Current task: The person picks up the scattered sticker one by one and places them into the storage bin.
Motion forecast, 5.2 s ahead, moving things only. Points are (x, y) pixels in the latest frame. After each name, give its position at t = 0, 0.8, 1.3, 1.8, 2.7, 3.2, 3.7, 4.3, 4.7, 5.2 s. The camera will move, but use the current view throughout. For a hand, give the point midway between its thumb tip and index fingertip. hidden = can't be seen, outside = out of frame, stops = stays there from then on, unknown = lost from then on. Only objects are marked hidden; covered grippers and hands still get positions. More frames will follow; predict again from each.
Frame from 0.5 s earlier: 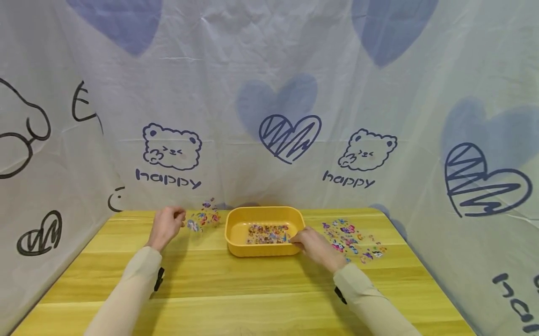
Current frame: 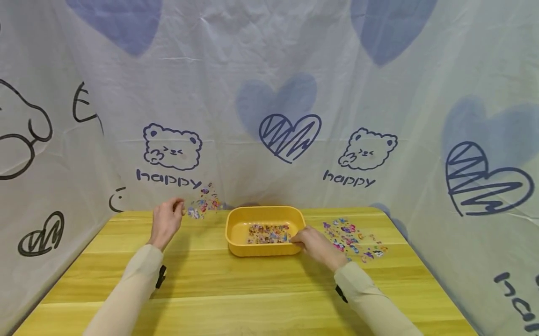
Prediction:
clear sticker sheet with pale blue and pink cartoons: (204, 203) (232, 200) (255, 221) (258, 228) (260, 234) stops
left hand: (186, 200) (214, 194) (236, 205) (240, 215) (235, 219) (237, 224) (242, 237) (242, 242) stops
right hand: (290, 238) (290, 238) (289, 239) (289, 239) (289, 238) (289, 238) (290, 238) (300, 236) (322, 237) (353, 242)

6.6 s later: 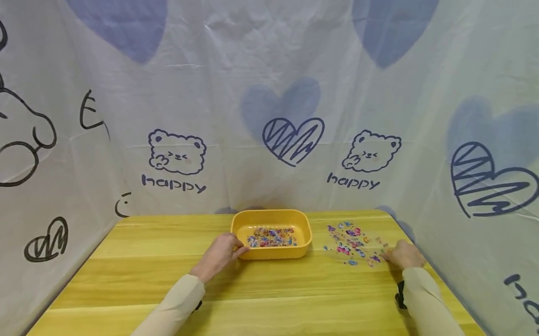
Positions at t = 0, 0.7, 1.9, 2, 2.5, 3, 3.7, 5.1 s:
clear sticker sheet with white and purple cartoons: (371, 250) (374, 246) (356, 220) (351, 218) (325, 214) (305, 208) (270, 226) (261, 235)
right hand: (381, 251) (385, 239) (368, 216) (364, 215) (340, 213) (319, 213) (282, 220) (275, 235)

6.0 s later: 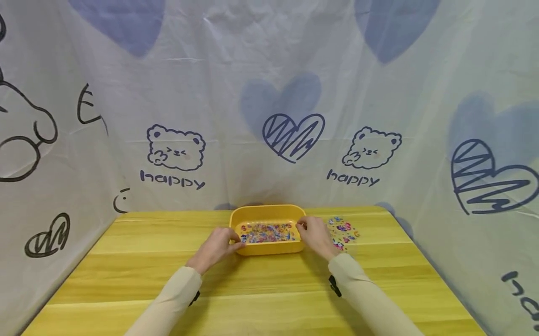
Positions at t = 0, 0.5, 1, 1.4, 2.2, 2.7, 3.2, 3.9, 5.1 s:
clear sticker sheet with purple, pink and blue cartoons: (341, 227) (341, 227) (341, 227) (341, 227) (339, 227) (341, 226) (347, 229) (353, 214) (323, 206)
right hand: (293, 223) (306, 220) (330, 227) (350, 233) (347, 235) (352, 234) (357, 234) (366, 213) (337, 212)

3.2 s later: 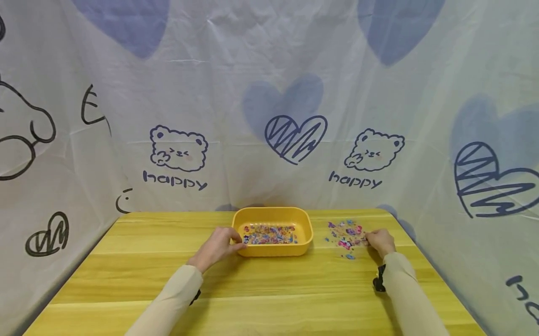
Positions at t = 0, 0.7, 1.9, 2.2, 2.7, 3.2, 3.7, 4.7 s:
clear sticker sheet with purple, pink and blue cartoons: (349, 231) (355, 216) (325, 208) (314, 208) (289, 218) (279, 229) (277, 233) (277, 233)
right hand: (359, 236) (368, 215) (339, 214) (328, 214) (305, 223) (294, 227) (299, 227) (328, 231)

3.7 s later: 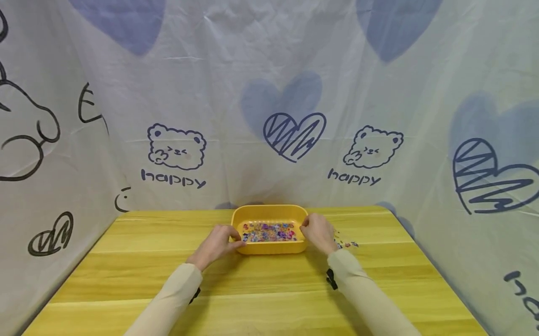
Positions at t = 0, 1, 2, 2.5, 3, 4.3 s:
clear sticker sheet with bright pink cartoon: (342, 243) (342, 243) (342, 243) (335, 245) (335, 245) (337, 231)
right hand: (298, 225) (327, 229) (349, 242) (351, 242) (347, 242) (352, 220)

